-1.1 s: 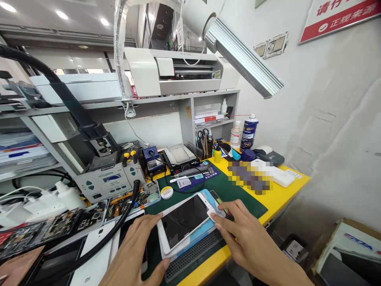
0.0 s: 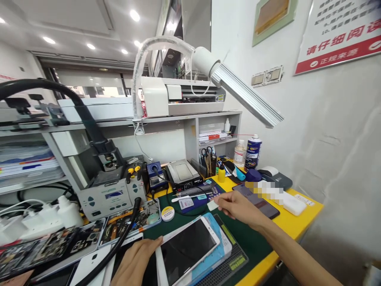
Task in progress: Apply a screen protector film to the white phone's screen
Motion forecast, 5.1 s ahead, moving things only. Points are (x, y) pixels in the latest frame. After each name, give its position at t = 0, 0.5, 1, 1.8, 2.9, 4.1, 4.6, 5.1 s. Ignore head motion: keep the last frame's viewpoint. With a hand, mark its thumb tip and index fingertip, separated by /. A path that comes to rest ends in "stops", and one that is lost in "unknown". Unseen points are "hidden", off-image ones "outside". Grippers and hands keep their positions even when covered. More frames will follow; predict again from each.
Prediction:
small white wipe: (213, 206) (176, 207) stops
right hand: (212, 198)/(218, 212) (180, 202)/(176, 195) (187, 203)/(184, 208) (194, 186)/(188, 189) (195, 188)/(190, 193) (193, 199)/(192, 203) (189, 205)/(190, 211) (189, 208)/(188, 211)

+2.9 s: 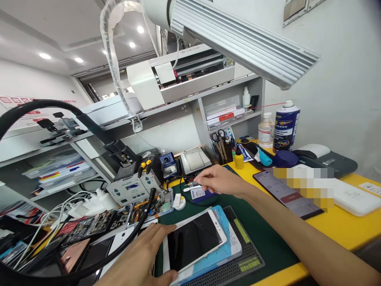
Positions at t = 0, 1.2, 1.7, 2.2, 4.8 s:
right hand: (197, 182)/(194, 186) (197, 193)/(198, 197) (194, 199)/(196, 204) (194, 201)/(195, 204) unknown

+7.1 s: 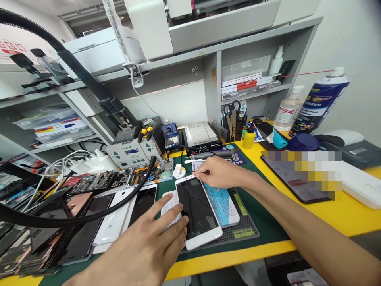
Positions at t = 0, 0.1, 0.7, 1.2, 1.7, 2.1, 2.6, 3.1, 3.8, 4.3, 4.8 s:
left hand: (183, 247)/(187, 233) (184, 247)/(187, 234) (186, 250)/(193, 236) stops

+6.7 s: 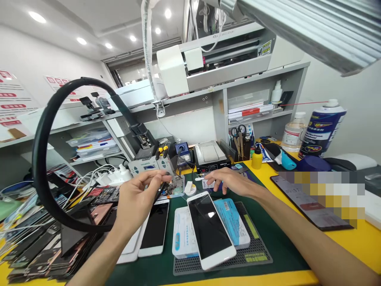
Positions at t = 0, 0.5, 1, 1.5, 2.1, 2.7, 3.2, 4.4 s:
small white wipe: (188, 188) (188, 188) (188, 188) (188, 188) (188, 188) (188, 188) (188, 188) (207, 183)
clear screen protector film: (185, 188) (186, 190) (187, 191) (185, 188) (165, 230) (169, 232) (156, 163) (162, 179)
left hand: (164, 175)/(165, 175) (161, 176)/(162, 180) (159, 179)/(161, 181) (155, 186)/(160, 182) (159, 215)/(177, 222) (174, 197)/(193, 204) (148, 163)/(164, 158) (151, 175)/(170, 169)
right hand: (209, 174)/(204, 181) (209, 169)/(204, 182) (208, 170)/(203, 185) (207, 179)/(204, 188) (205, 182)/(209, 192) (211, 166)/(209, 175) (199, 184)/(201, 186) (207, 184)/(204, 185)

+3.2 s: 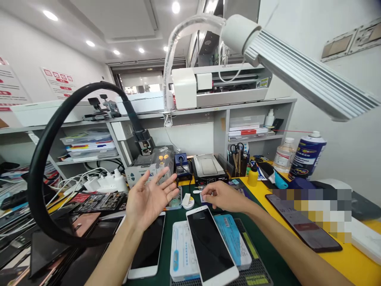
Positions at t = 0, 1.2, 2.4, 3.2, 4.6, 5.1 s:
small white wipe: (186, 200) (208, 196) (210, 219) (220, 242) (213, 254) (201, 209)
clear screen protector film: (161, 171) (164, 188) (163, 188) (160, 190) (156, 192) (156, 191)
left hand: (153, 170)/(168, 166) (154, 183)/(172, 179) (153, 183)/(171, 180) (153, 183)/(171, 180) (150, 183)/(168, 180) (149, 183)/(168, 180)
right hand: (200, 197)/(201, 199) (208, 196)/(205, 197) (220, 225)/(207, 222) (241, 253)/(215, 242) (240, 275)/(208, 262) (210, 215)/(199, 212)

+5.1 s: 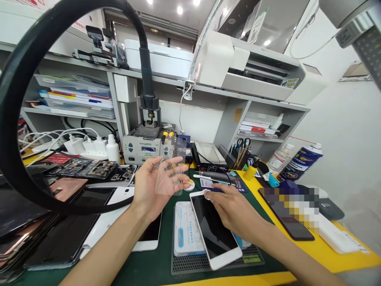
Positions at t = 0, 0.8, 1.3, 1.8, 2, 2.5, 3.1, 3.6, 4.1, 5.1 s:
small white wipe: (207, 194) (193, 206) (215, 256) (240, 243) (238, 243) (215, 258) (227, 236) (206, 191) (214, 208) (192, 198)
right hand: (217, 200)/(205, 196) (207, 215)/(191, 214) (234, 277)/(213, 270) (271, 271)/(237, 253) (267, 271)/(235, 254) outside/(214, 277) (251, 260)/(225, 245) (215, 196)/(204, 193) (228, 218)/(211, 211) (203, 199)/(190, 197)

